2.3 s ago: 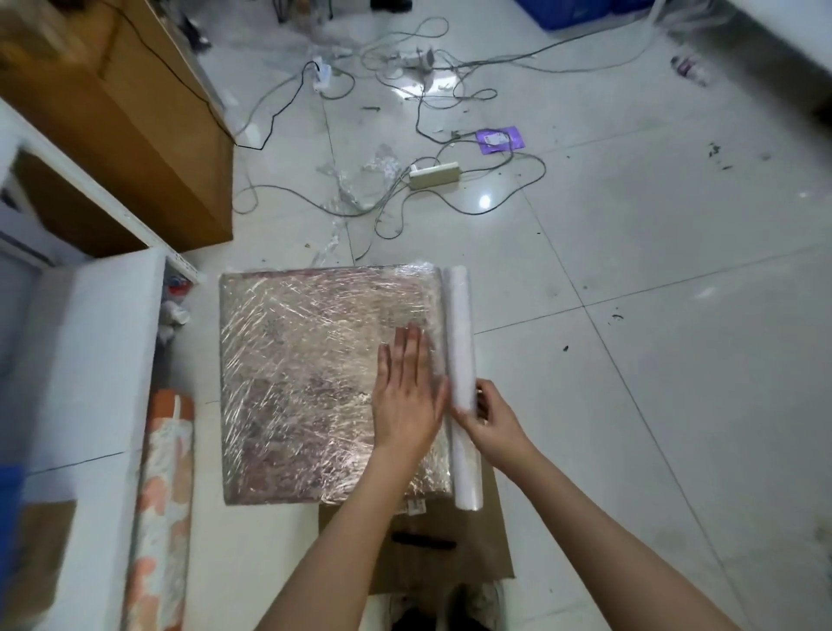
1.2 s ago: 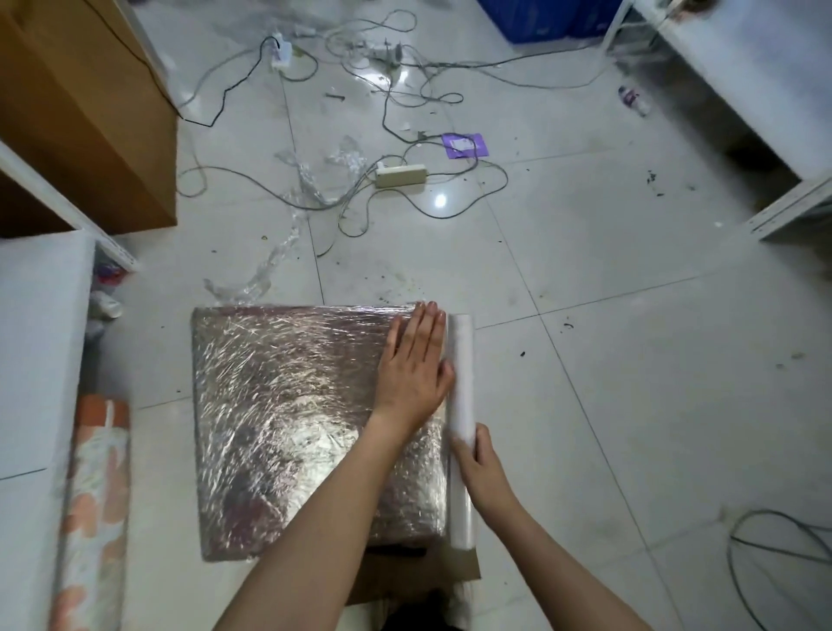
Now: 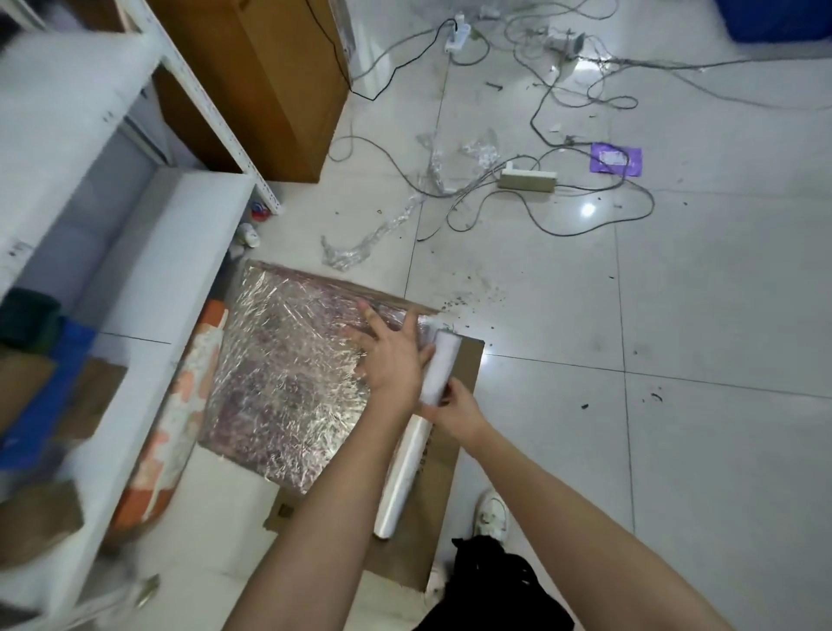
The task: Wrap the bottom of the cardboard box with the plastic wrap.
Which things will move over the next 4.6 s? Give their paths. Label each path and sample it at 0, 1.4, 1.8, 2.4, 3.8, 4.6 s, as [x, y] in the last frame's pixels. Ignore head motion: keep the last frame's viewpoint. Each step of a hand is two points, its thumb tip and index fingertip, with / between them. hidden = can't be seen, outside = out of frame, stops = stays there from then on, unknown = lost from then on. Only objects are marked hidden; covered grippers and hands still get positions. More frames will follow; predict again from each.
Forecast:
plastic-wrapped cardboard box: [318, 380] [361, 361] [358, 377] [321, 396] [323, 386] [322, 394]
roll of plastic wrap: [417, 432] [406, 389] [400, 396] [378, 405] [377, 395] [368, 395]
left hand: [430, 339]/[411, 309] [367, 294]/[334, 278] [329, 316]/[303, 307] [279, 331]/[255, 328] [277, 355]/[248, 363] [275, 366]/[273, 346]
right hand: [406, 403]/[423, 383] [371, 352]/[389, 332] [376, 370]/[375, 335] [337, 381]/[339, 348] [339, 375]/[324, 341] [337, 382]/[316, 348]

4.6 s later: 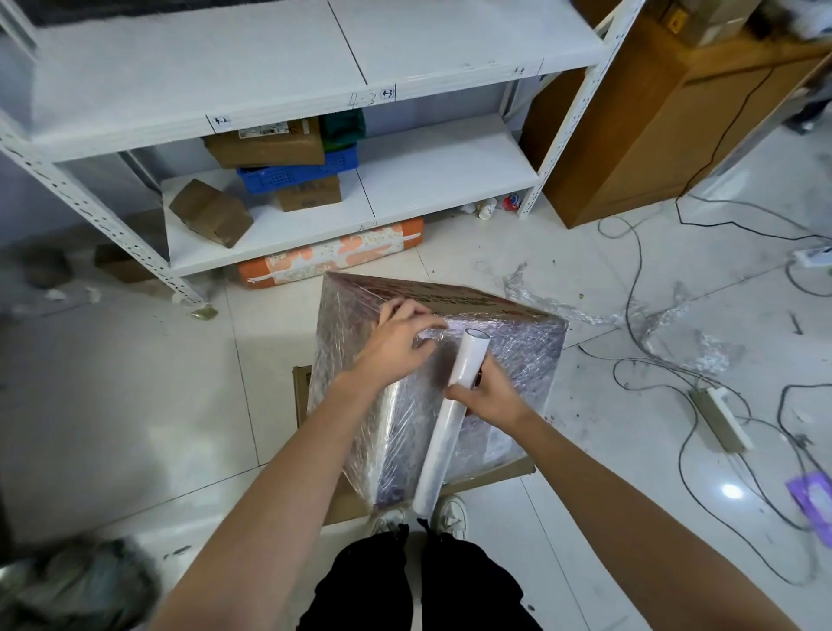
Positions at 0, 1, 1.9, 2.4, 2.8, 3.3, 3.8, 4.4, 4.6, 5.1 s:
plastic-wrapped cardboard box: [432, 388] [428, 388] [421, 385] [422, 380] [423, 368] [421, 363] [422, 359] [413, 359] [407, 355] [390, 347]
roll of plastic wrap: [450, 423] [447, 420] [424, 419] [419, 410] [403, 398] [415, 390] [413, 384] [395, 370] [389, 365] [374, 353]
left hand: [432, 339]/[445, 326] [429, 330]/[425, 330] [401, 329]/[401, 323] [383, 317]/[386, 308] [381, 296]/[372, 296] [379, 267]/[365, 273] [401, 334]/[392, 294] [391, 344]/[387, 304] [382, 336]/[378, 298] [359, 365]/[355, 335]
right hand: [445, 391]/[461, 357] [432, 365]/[456, 356] [422, 353]/[455, 357] [428, 342]/[422, 310] [401, 354]/[421, 302] [417, 342]/[445, 299] [413, 337]/[437, 295] [383, 325]/[426, 282] [384, 315]/[416, 277] [363, 304]/[392, 268]

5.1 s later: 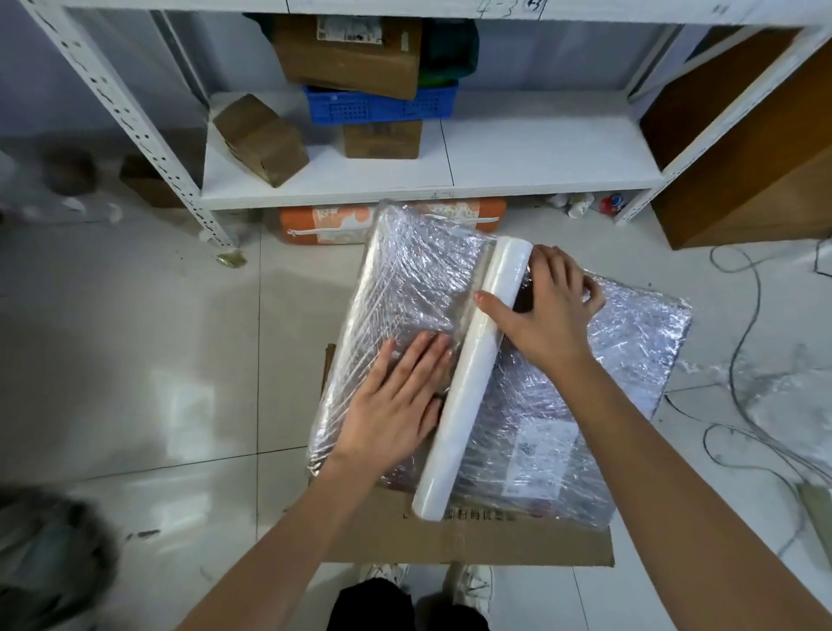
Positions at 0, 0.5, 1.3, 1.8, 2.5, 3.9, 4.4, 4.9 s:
plastic-wrapped cardboard box: [501, 375] [474, 376] [465, 373] [469, 380] [470, 379] [469, 352] [470, 366] [474, 380]
roll of plastic wrap: [471, 377] [433, 372] [424, 374] [428, 380] [447, 382] [482, 360] [497, 379] [515, 399]
left hand: [441, 390]/[445, 341] [391, 396]/[384, 350] [392, 419]/[383, 368] [390, 420]/[380, 374] [390, 419]/[382, 371] [447, 399]/[444, 358] [446, 418]/[443, 372] [444, 433]/[443, 386]
right hand: [478, 296]/[522, 246] [430, 291]/[473, 247] [420, 293]/[474, 241] [404, 369]/[457, 368] [420, 373]/[473, 365] [465, 357]/[520, 358] [469, 360]/[525, 354] [502, 386]/[522, 388]

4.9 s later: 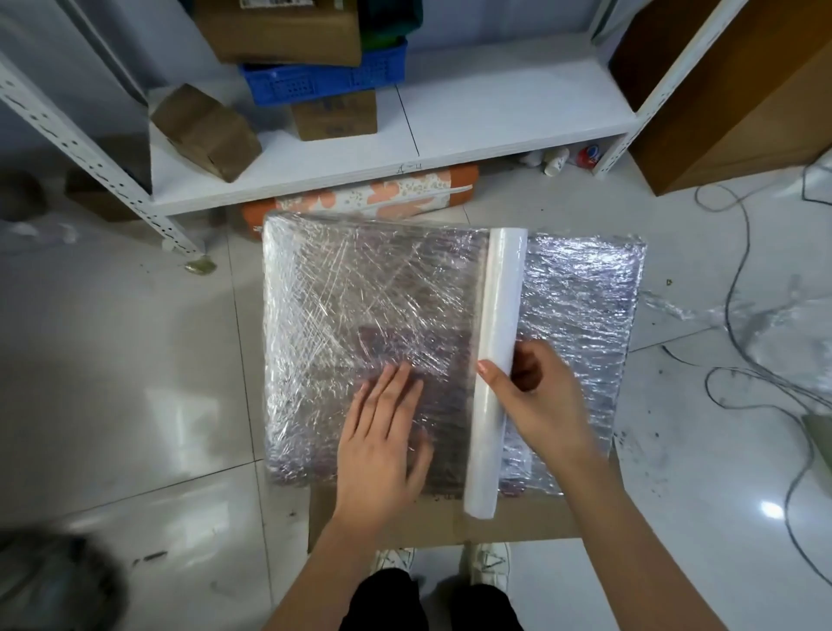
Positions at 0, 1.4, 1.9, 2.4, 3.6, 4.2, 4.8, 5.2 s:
plastic-wrapped cardboard box: [449, 358] [449, 373] [449, 366] [444, 367] [443, 379] [443, 371] [432, 362] [432, 368]
roll of plastic wrap: [494, 372] [513, 394] [520, 386] [555, 387] [581, 403] [599, 397] [597, 384] [603, 394]
left hand: [423, 419]/[415, 369] [497, 309]/[485, 249] [489, 304]/[481, 246] [496, 305]/[485, 245] [558, 342]/[545, 282] [573, 362]/[559, 307] [547, 421]/[539, 372] [556, 439]/[545, 388]
right hand: [478, 360]/[500, 359] [507, 341]/[531, 346] [496, 335]/[545, 333] [561, 342]/[597, 293] [577, 395]/[639, 343] [610, 388]/[638, 340] [568, 393]/[631, 336] [579, 403]/[638, 340]

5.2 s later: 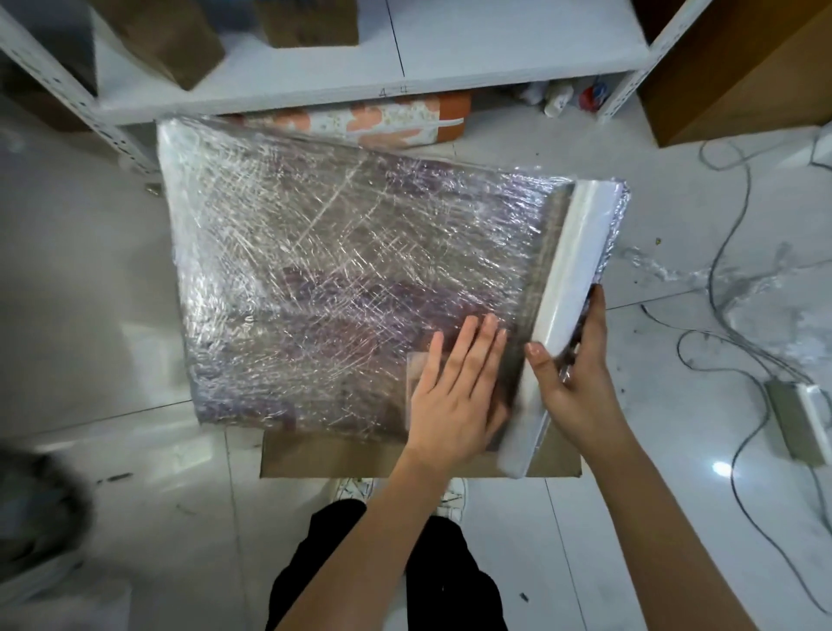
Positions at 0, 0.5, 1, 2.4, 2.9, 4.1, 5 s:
plastic-wrapped cardboard box: [374, 293] [381, 267] [373, 274] [374, 278] [374, 282] [371, 282] [389, 280]
roll of plastic wrap: [554, 329] [559, 301] [556, 302] [578, 318] [587, 321] [597, 318] [597, 322]
left hand: [499, 373]/[494, 321] [499, 377]/[498, 332] [409, 371]/[394, 324] [530, 336]/[529, 284] [530, 344]/[529, 291] [521, 435]/[540, 346] [583, 282]/[586, 199]
right hand: [526, 336]/[599, 274] [534, 309]/[592, 253] [528, 307]/[588, 254] [552, 317]/[604, 291] [566, 346]/[604, 319] [598, 335]/[603, 309] [592, 332]/[593, 305]

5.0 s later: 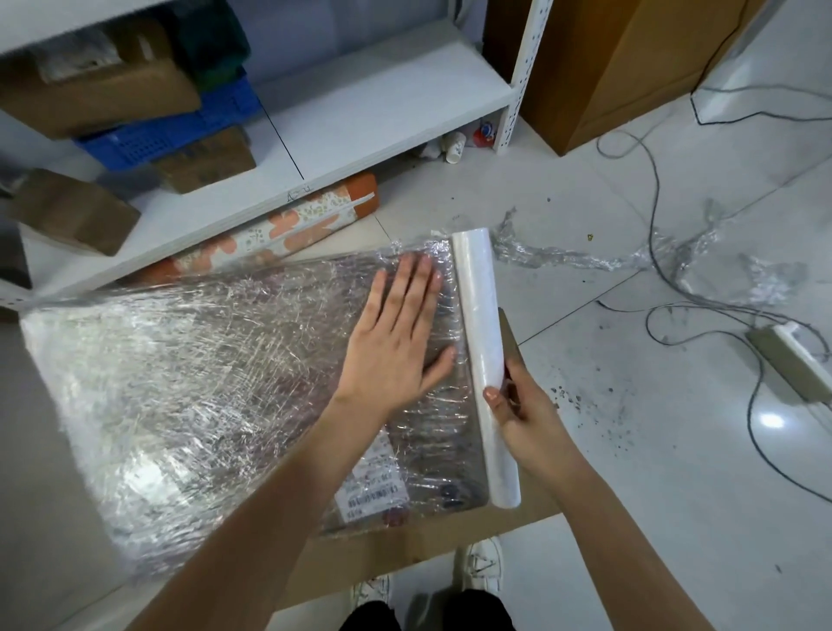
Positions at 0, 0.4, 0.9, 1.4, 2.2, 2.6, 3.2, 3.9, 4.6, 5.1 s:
plastic-wrapped cardboard box: [266, 403] [274, 404] [288, 409] [269, 403] [443, 378] [592, 421] [499, 450] [530, 386] [554, 379] [540, 373]
roll of plastic wrap: [487, 370] [485, 368] [491, 373] [485, 365] [663, 319] [715, 374] [584, 406] [550, 365] [575, 404] [554, 430]
left hand: [455, 340]/[428, 268] [447, 259]/[420, 240] [462, 227]/[422, 245] [463, 292]/[415, 242] [598, 203]/[519, 145] [650, 252]/[522, 191] [443, 326]/[261, 331] [481, 307]/[296, 346] [483, 398]/[320, 456] [491, 455]/[329, 499]
right hand: [484, 382]/[481, 353] [484, 380]/[477, 351] [462, 365]/[474, 363] [460, 359]/[455, 357] [624, 296]/[617, 302] [671, 357]/[650, 343] [552, 394]/[552, 342] [526, 337]/[523, 326] [506, 425]/[470, 337] [497, 461]/[458, 352]

